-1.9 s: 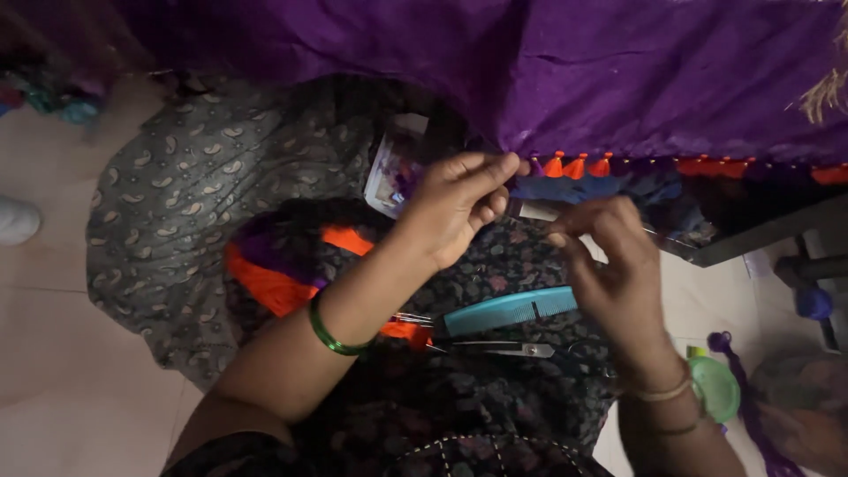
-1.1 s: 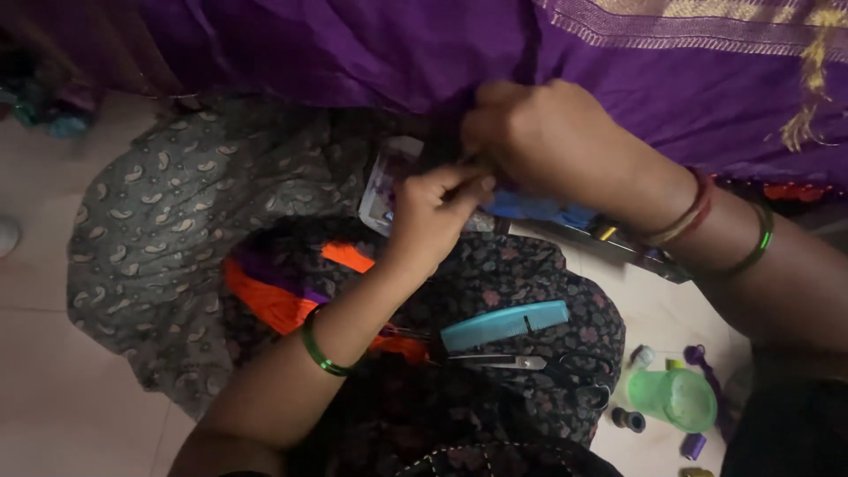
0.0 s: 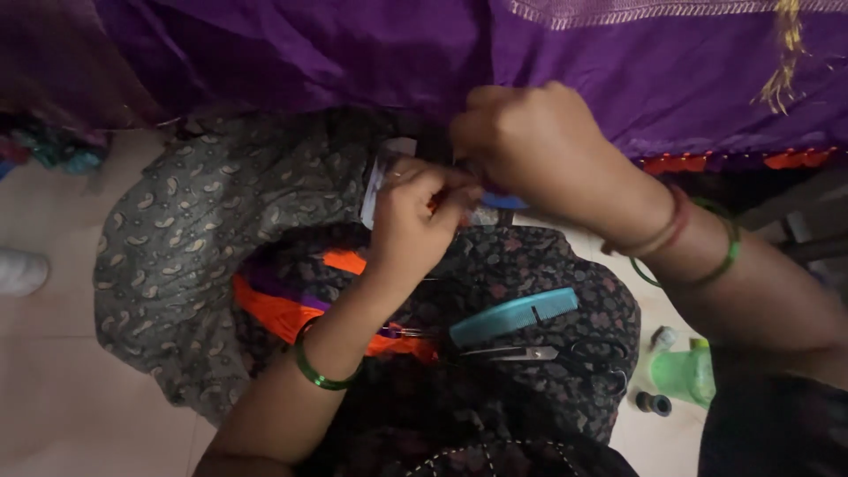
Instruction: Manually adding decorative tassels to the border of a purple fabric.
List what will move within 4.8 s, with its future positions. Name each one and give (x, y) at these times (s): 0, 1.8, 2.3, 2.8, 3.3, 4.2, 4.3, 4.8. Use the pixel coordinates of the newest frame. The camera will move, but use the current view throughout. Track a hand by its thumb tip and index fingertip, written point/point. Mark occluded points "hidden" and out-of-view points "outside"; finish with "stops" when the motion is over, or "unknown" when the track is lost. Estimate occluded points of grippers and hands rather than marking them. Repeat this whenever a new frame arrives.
purple sari with gold border: (484, 53) (426, 98) hidden hidden hidden (526, 97) (524, 98) (529, 112)
purple thread bunch on a needle: hidden hidden hidden hidden hidden (510, 218) (512, 221) (520, 243)
folded gold and yellow cloth: hidden (839, 416) (832, 447) outside outside hidden hidden hidden
left hand: (471, 192)/(471, 186) (408, 152)/(401, 153) unknown
right hand: (472, 159)/(462, 151) (650, 298)/(657, 282) outside outside (770, 434)/(775, 429) (531, 197)/(526, 198) (532, 198)/(527, 202) (539, 208)/(538, 211)

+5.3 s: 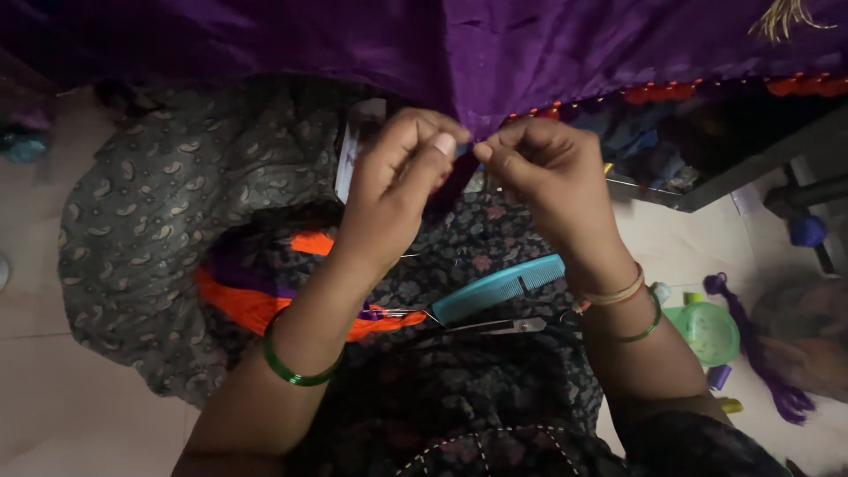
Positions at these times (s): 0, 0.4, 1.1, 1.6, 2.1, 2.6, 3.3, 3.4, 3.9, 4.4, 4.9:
purple sari with gold border: (470, 46) (473, 42) (461, 40) (468, 63) (447, 74) (484, 65) (484, 55) (489, 50) (484, 54) (490, 54) (501, 51)
purple thread bunch on a needle: (457, 183) (468, 182) (465, 170) (474, 175) (482, 180) (476, 182) (469, 186) (474, 177) hidden hidden hidden
left hand: (446, 141)/(460, 144) (451, 145)/(443, 145) (463, 174)/(463, 168) (450, 161)/(448, 161) (456, 180)/(458, 178) (502, 197)/(500, 181) (465, 131)/(452, 140) (468, 135)/(453, 144) (490, 157)/(493, 148) (469, 154)/(463, 154) (502, 172)/(497, 166)
right hand: (484, 150)/(489, 155) (483, 153)/(489, 156) (501, 171)/(490, 158) (486, 171)/(472, 138) (507, 141)/(513, 137) (501, 177)/(498, 171) (533, 169)/(502, 153) (540, 168)/(507, 151) (522, 149)/(522, 146) (496, 157)/(483, 141) (517, 173)/(520, 166)

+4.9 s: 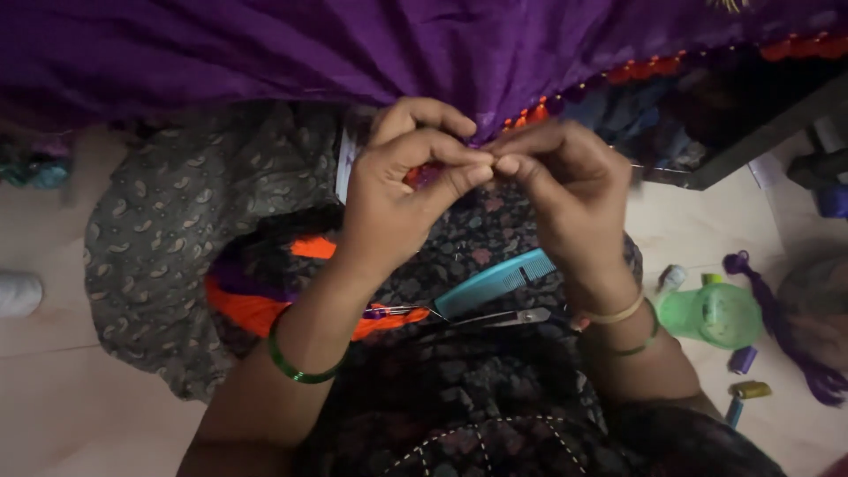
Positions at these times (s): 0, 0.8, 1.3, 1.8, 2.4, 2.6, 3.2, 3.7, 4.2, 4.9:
purple sari with gold border: (477, 46) (416, 94) (416, 94) (408, 65) (392, 51) (398, 49) (414, 41) stops
black-handled scissors: (533, 315) (533, 315) (530, 311) (558, 274) (568, 245) (585, 200) (534, 156) (533, 162) (518, 283) (524, 297)
purple thread bunch on a needle: hidden (445, 149) (445, 149) (421, 152) (401, 151) (407, 149) (424, 145) (413, 177) (422, 200) (610, 174)
left hand: (482, 166)/(476, 160) (446, 168)/(444, 165) (436, 157)/(430, 159) (406, 144)/(399, 151) (389, 129)/(378, 118) (421, 109)/(427, 104) (430, 146)/(444, 151) (420, 145)/(434, 151) (439, 165)/(461, 171) (444, 226)/(443, 202)
right hand: (498, 166)/(500, 159) (481, 228)/(488, 221) (593, 368)/(571, 321) (592, 357)/(594, 340) (593, 293)/(601, 286) (630, 271)/(629, 242) (563, 237)/(593, 179) (566, 229)/(576, 191) (555, 296)/(543, 269) (560, 166)/(556, 166)

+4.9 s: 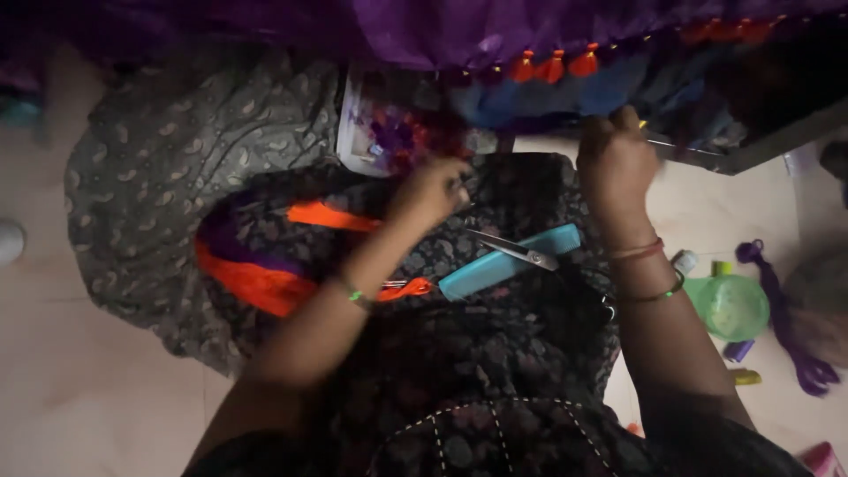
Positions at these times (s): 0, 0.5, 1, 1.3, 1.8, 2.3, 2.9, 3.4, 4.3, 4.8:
purple sari with gold border: (450, 29) outside outside outside outside outside outside outside outside outside
black-handled scissors: (537, 258) (537, 258) (537, 258) (537, 258) (537, 258) (537, 258) (708, 207) (774, 63) (782, 41) hidden
purple thread bunch on a needle: (649, 139) (639, 142) (492, 194) (606, 201) (672, 260) (626, 233) stops
left hand: (459, 189)/(458, 163) (478, 69)/(495, 84) (476, 63)/(507, 83) (513, 90)/(507, 107) (443, 44)/(480, 69) (421, 90)/(446, 75) (502, 98)/(542, 67) (526, 15)/outside (537, 20)/outside (542, 43)/(561, 15)
right hand: (590, 129)/(586, 129) (601, 156)/(613, 126) (535, 175)/(539, 168) (681, 198)/(688, 194) (614, 234)/(616, 228) (605, 342)/(601, 299) (684, 307)/(689, 264) (727, 202)/(810, 140) (739, 209)/(788, 120) unknown

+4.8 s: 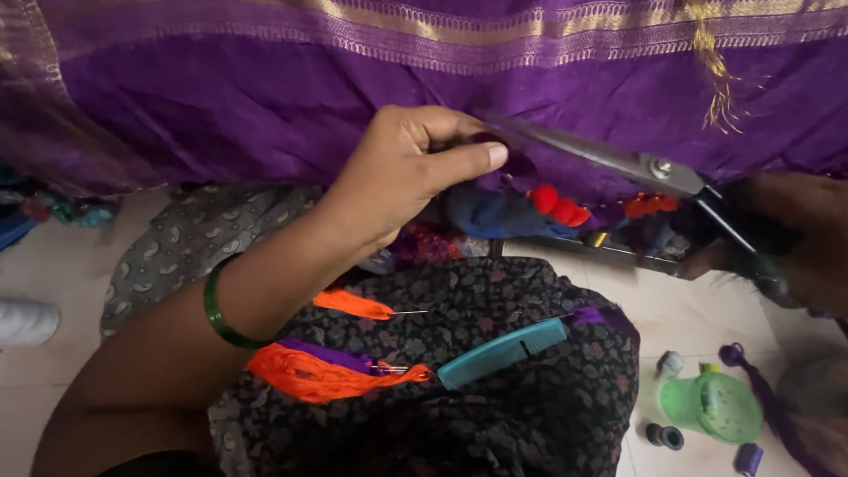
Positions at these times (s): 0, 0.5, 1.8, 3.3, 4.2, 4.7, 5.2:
purple sari with gold border: (457, 73) (456, 65) (449, 68) (460, 80) (452, 127) (469, 127) (471, 142)
black-handled scissors: hidden hidden (656, 170) (668, 188) (540, 406) (538, 391) (538, 391)
left hand: (496, 159)/(509, 144) (465, 127)/(476, 114) (482, 145)/(492, 134) (484, 160)/(492, 123) (442, 188)/(450, 201) (424, 167)/(460, 185) (479, 198)/(478, 188)

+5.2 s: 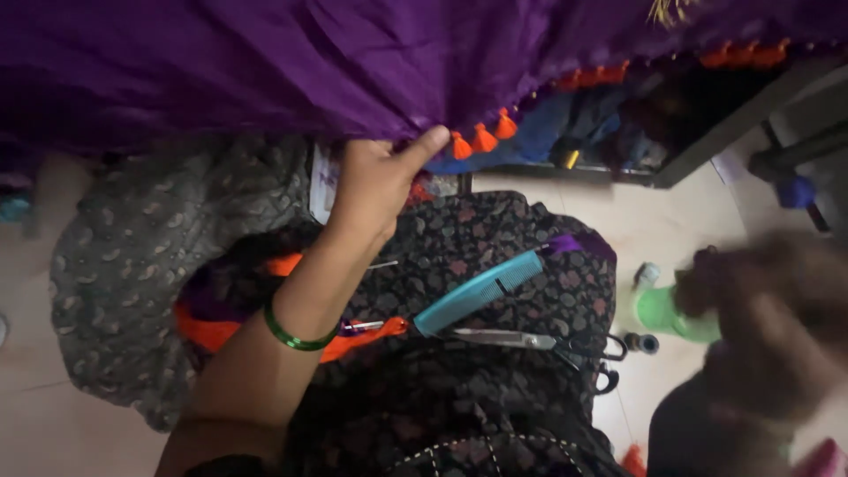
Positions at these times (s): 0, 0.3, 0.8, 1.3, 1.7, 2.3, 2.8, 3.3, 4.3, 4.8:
purple sari with gold border: (424, 60) (403, 78) (403, 78) (403, 78) (389, 45) (399, 37) (394, 59) (398, 54) (376, 11) (377, 35)
purple thread bunch on a needle: (576, 245) (549, 246) (609, 155) (530, 246) (615, 233) hidden hidden (438, 197) (410, 183) (410, 203)
left hand: (441, 132)/(438, 119) (441, 177)/(436, 161) (416, 221)/(422, 221) (485, 277)/(467, 275) (406, 140)/(416, 133) (393, 133)/(413, 144) (406, 183)/(415, 179) (412, 172)/(424, 188) (416, 152)/(410, 194) (415, 149)/(439, 170)

